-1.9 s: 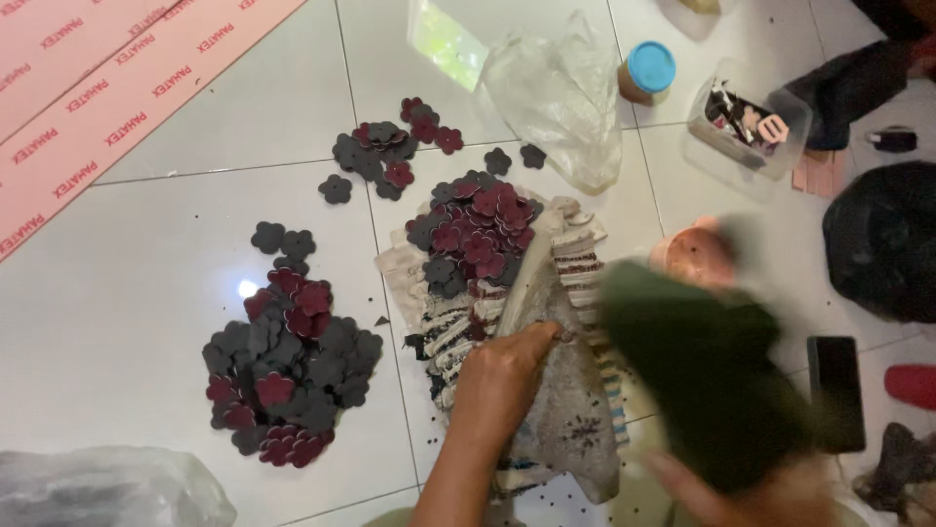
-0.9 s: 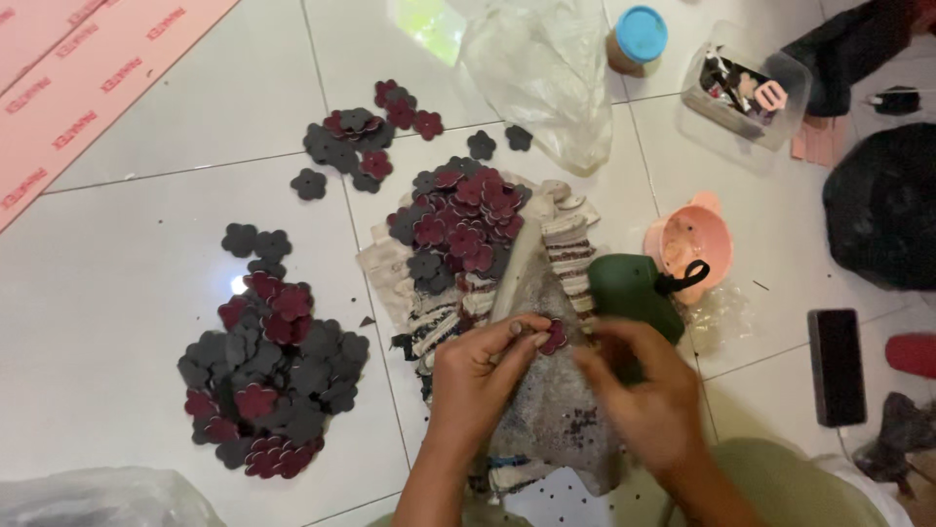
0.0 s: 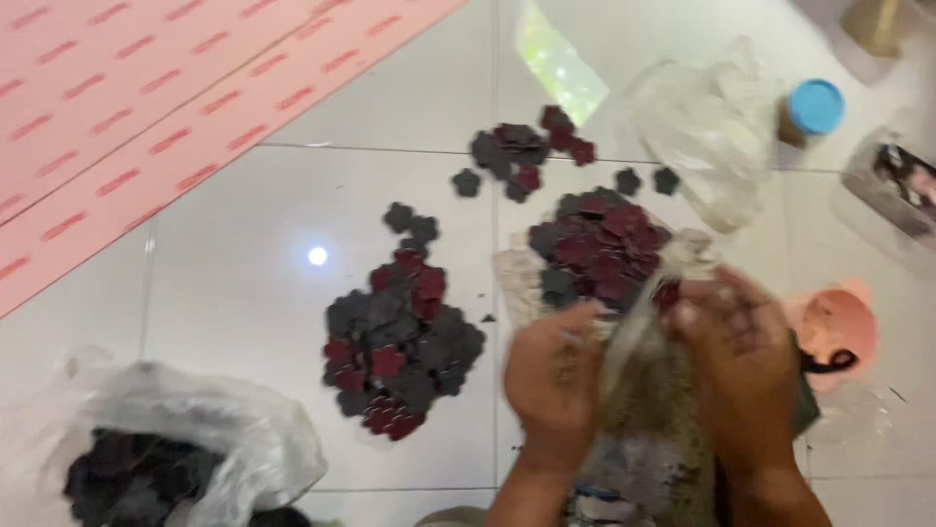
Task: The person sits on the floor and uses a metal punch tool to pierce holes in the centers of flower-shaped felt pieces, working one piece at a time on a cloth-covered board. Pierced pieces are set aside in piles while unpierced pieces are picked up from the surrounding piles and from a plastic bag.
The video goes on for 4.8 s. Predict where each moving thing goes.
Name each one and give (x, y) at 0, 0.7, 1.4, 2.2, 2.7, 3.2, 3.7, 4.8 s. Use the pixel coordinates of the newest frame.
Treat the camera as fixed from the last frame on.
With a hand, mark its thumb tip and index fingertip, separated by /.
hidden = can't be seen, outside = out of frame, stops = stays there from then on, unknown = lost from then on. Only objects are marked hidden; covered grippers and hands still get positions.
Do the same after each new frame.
thin metal punch tool: hidden hidden hidden (548, 337) (581, 339) (580, 360) (575, 367) (795, 322)
small stack of maroon and black felt flowers: hidden hidden (459, 217) (599, 337) (675, 362) stops
maroon and black felt flower: hidden hidden hidden hidden (658, 400) (628, 401) (618, 398) (638, 385)
left hand: (577, 324)/(571, 305) (591, 350)/(596, 336) (602, 342)/(605, 328) (555, 329)/(550, 316) (593, 340)/(590, 319) (588, 368)/(586, 368) (567, 367)/(569, 358) (797, 333)/(793, 321)
right hand: (691, 320)/(712, 282) (442, 216)/(438, 192) (477, 220)/(481, 198) (630, 345)/(632, 327) (661, 404)/(679, 367) (662, 433)/(690, 394) (616, 411)/(635, 371) outside/(581, 522)

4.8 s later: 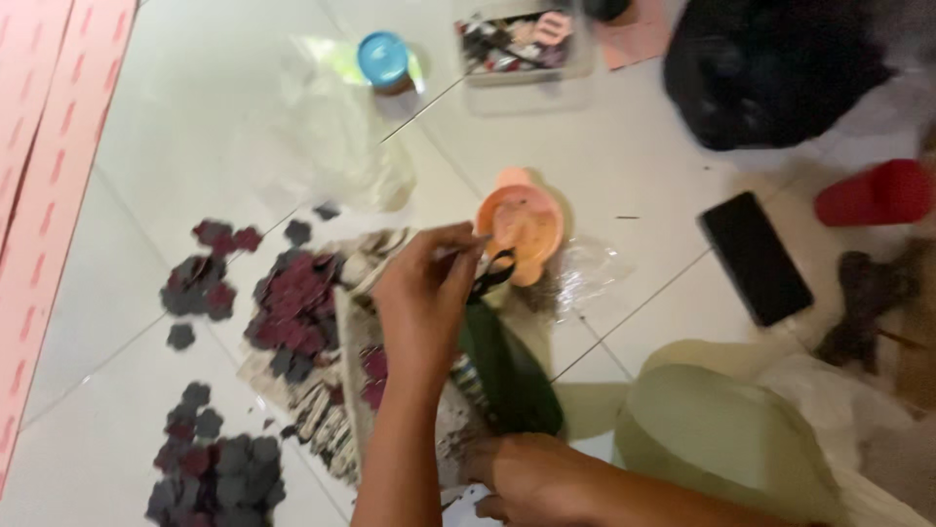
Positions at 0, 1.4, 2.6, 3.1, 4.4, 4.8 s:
green bottle-shaped mallet with black loop: (509, 369) (509, 369) (509, 369) (509, 369) (539, 362) (488, 369)
thin metal punch tool: (465, 244) (301, 367) (354, 392) (369, 386) hidden hidden
left hand: (470, 253)/(466, 243) (290, 372)/(250, 360) (372, 387)/(354, 379) (383, 385)/(373, 379) (421, 376)/(418, 342) (434, 371)/(438, 352)
right hand: (492, 510)/(483, 487) (478, 470)/(491, 451) (509, 444)/(513, 433) (504, 395)/(519, 390) (546, 438)/(560, 300) (519, 412)/(523, 316)

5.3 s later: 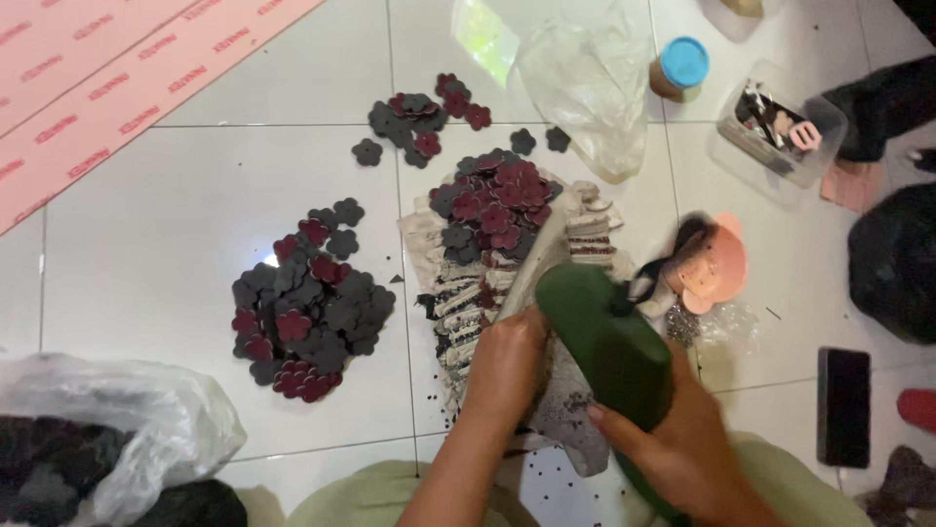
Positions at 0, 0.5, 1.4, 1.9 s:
green bottle-shaped mallet with black loop: (611, 359) (617, 351) (643, 376) (620, 360)
left hand: (533, 334)/(542, 324) (532, 332)/(549, 315) (513, 297)/(514, 286) (506, 319)/(506, 310)
right hand: (598, 414)/(641, 333) (591, 396)/(633, 333) (618, 416)/(656, 363) (604, 396)/(653, 341)

